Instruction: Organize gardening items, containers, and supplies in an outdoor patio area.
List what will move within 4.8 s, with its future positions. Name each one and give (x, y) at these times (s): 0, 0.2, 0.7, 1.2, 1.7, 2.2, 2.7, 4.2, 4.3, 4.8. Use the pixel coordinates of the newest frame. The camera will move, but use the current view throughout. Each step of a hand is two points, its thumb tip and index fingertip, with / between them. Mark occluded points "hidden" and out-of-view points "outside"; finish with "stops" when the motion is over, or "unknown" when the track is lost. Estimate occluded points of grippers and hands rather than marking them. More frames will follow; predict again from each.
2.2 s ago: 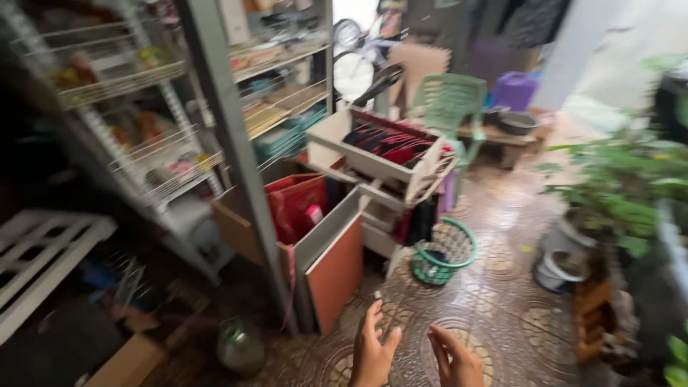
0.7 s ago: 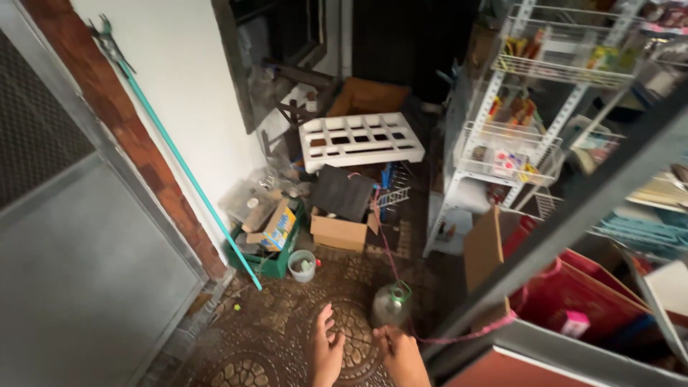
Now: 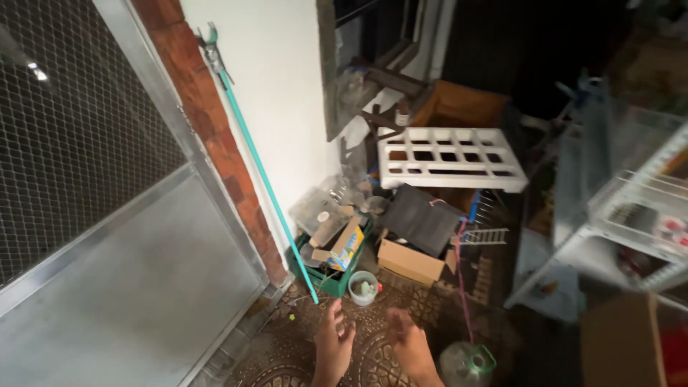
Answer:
clear square plastic container: (320, 217) (320, 217) (320, 217) (320, 217) (320, 217) (326, 215) (331, 200) outside outside outside
left hand: (353, 324)/(337, 300) (348, 295)/(334, 275) (348, 244)/(330, 236) (325, 222)/(311, 221) (312, 216)/(296, 221) (315, 218)/(304, 220) (314, 204)/(306, 207) outside outside outside
right hand: (392, 324)/(392, 312) (385, 295)/(385, 281) (371, 243)/(372, 233) (340, 221)/(345, 216) (333, 220)/(338, 218) (337, 217)/(342, 217) (349, 205)/(354, 216) outside outside outside

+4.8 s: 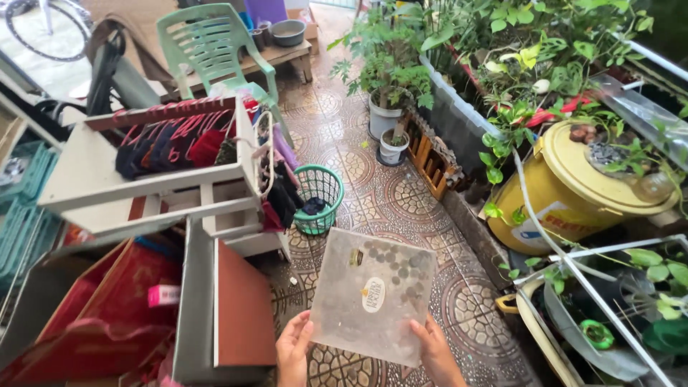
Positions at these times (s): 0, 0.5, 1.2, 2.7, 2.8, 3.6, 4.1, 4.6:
clear square plastic container: (373, 296) (387, 218) (383, 164) (323, 100) (316, 95) (312, 55) (328, 52) (324, 45)
left hand: (309, 324)/(310, 311) (351, 217)/(348, 214) (352, 144)/(352, 146) (309, 62)/(304, 69) (299, 53)/(294, 61) outside outside outside
right hand: (413, 323)/(407, 306) (432, 211)/(422, 210) (418, 124)/(410, 127) (350, 42)/(348, 47) (340, 40)/(339, 45) (326, 19)/(325, 19) (332, 18)/(331, 14) (325, 1)/(325, 6)

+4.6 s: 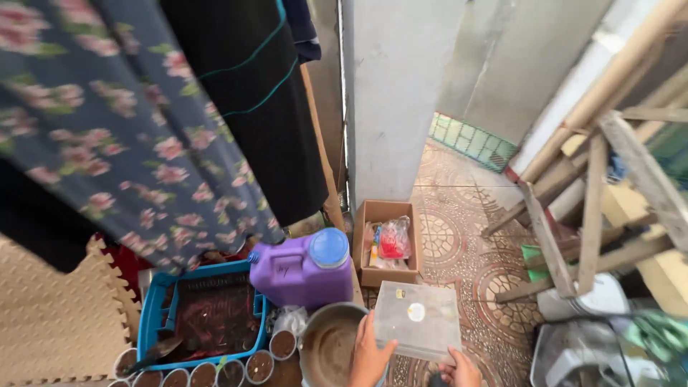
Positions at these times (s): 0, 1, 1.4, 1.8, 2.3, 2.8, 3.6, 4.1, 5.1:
clear square plastic container: (417, 320) (383, 263) (383, 263) (383, 263) hidden hidden hidden hidden hidden
left hand: (395, 340)/(370, 309) (396, 216)/(372, 209) (377, 252)/(376, 256) (347, 338)/(355, 339) outside outside unknown
right hand: (451, 345)/(449, 345) (409, 239)/(414, 244) (395, 256)/(395, 259) (355, 329)/(362, 338) outside outside unknown

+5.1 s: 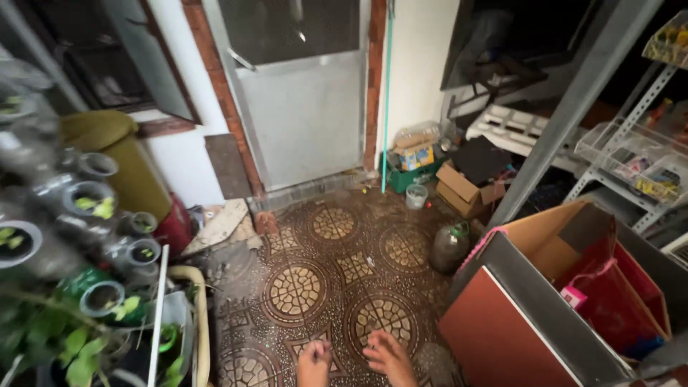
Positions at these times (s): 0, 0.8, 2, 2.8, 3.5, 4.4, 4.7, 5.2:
small cardboard box with yellow and blue print: (414, 152) (414, 152) (414, 152) (420, 148) (435, 130) (414, 105) (381, 113) (344, 139)
left hand: (332, 343)/(325, 346) (369, 194)/(358, 188) (399, 133)/(397, 136) (404, 144)/(401, 140) (420, 116)/(420, 118) (420, 81)/(419, 84) (398, 87)/(396, 91) (374, 119)/(371, 125)
right hand: (378, 332)/(374, 334) (394, 199)/(393, 206) (418, 154)/(416, 160) (416, 157)/(419, 162) (435, 146)/(437, 146) (389, 117)/(396, 121) (356, 123)/(364, 128) (321, 141)/(328, 148)

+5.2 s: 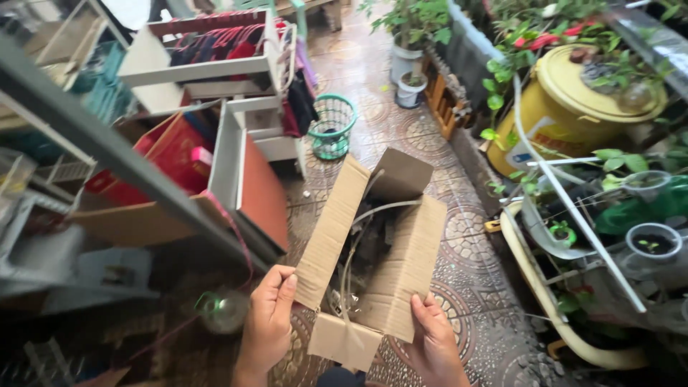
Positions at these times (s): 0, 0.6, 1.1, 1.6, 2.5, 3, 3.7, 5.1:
small cardboard box with yellow and blue print: (371, 256) (370, 153) (475, 72) (453, 43) outside outside outside outside
left hand: (294, 277)/(304, 280) (319, 168)/(327, 173) (418, 90)/(424, 96) (399, 70)/(403, 73) outside outside outside outside
right hand: (415, 298)/(402, 281) (407, 188)/(397, 182) (496, 114)/(488, 108) (476, 66)/(470, 62) outside outside outside outside

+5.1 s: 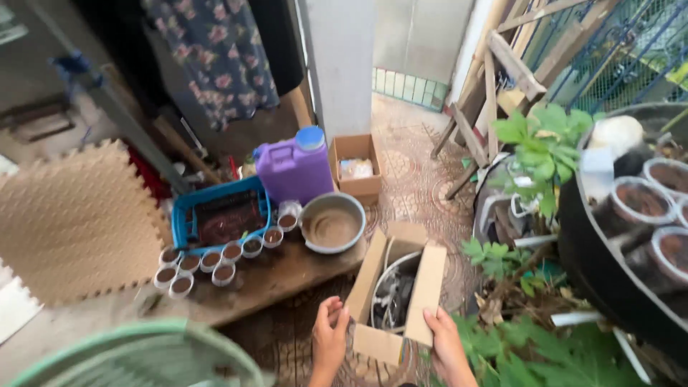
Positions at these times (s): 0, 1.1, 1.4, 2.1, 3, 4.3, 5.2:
small cardboard box with yellow and blue print: (396, 290) (395, 174) (384, 156) (353, 121) (349, 136) hidden hidden
left hand: (346, 311)/(338, 302) (358, 161)/(346, 160) (353, 139)/(341, 140) (352, 103)/(334, 105) (347, 124)/(331, 128) (331, 312)/(333, 310) outside
right hand: (425, 314)/(417, 307) (412, 164)/(406, 165) (398, 145)/(394, 147) (365, 117)/(362, 120) (357, 147)/(357, 150) (324, 275)/(322, 282) outside

